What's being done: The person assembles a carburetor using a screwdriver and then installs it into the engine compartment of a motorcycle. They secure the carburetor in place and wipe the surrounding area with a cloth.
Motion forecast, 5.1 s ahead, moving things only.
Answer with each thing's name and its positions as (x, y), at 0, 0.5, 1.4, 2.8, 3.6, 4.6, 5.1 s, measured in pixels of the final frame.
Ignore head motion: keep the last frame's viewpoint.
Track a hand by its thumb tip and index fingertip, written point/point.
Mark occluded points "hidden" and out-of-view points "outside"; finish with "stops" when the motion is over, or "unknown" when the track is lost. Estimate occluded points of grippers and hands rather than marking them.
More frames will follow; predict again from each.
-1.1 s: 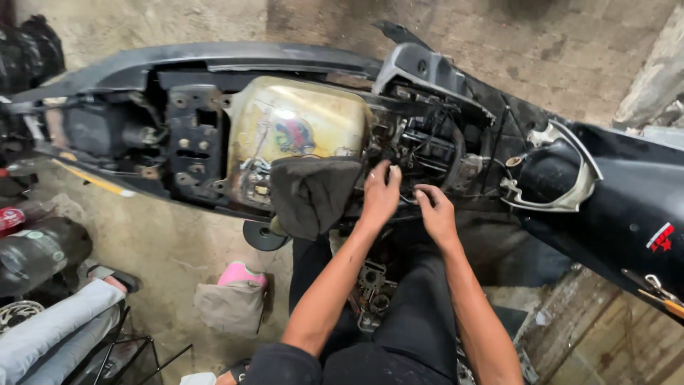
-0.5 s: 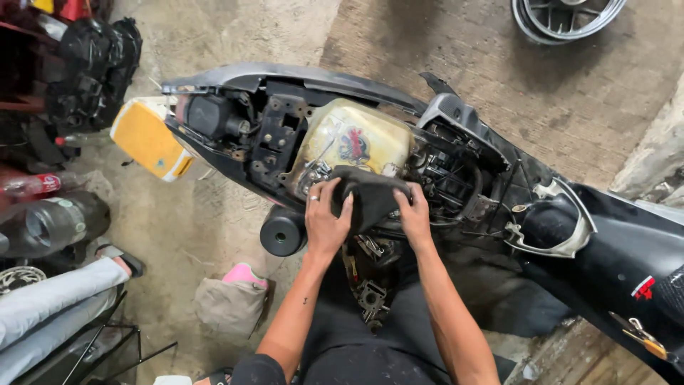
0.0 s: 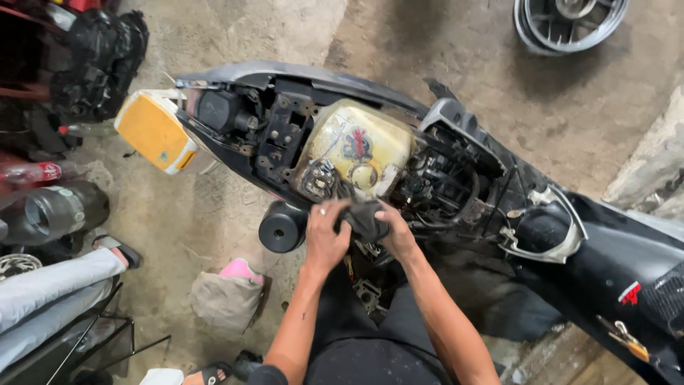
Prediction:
dark grey cloth: (364, 218) (400, 240) (475, 254) (427, 195) (413, 192) (424, 194) (438, 179)
left hand: (346, 223)/(352, 202) (402, 256)/(402, 227) (501, 248)/(497, 255) (417, 184)/(410, 181) (425, 187)/(411, 189) (411, 202)/(403, 188) (415, 195)/(415, 186)
right hand: (377, 217)/(361, 203) (412, 219)/(397, 221) (489, 262)/(470, 266) (436, 198)/(441, 186) (414, 205)/(419, 190) (428, 185)/(431, 185) (449, 170)/(446, 174)

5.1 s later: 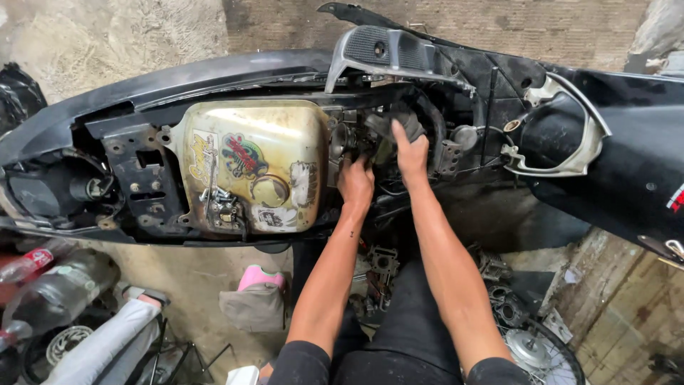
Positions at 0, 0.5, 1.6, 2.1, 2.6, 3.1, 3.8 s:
dark grey cloth: (395, 128) (375, 150) (492, 172) (466, 162) (495, 210) (635, 278) outside
left hand: (367, 166)/(365, 154) (376, 177)/(370, 167) (383, 179)/(376, 161) (468, 173)/(446, 150) (531, 165)/(514, 177) outside/(676, 240) outside
right hand: (394, 121)/(396, 124) (368, 157)/(373, 155) (487, 184)/(498, 174) (467, 162)/(464, 173) (486, 220)/(487, 220) outside outside

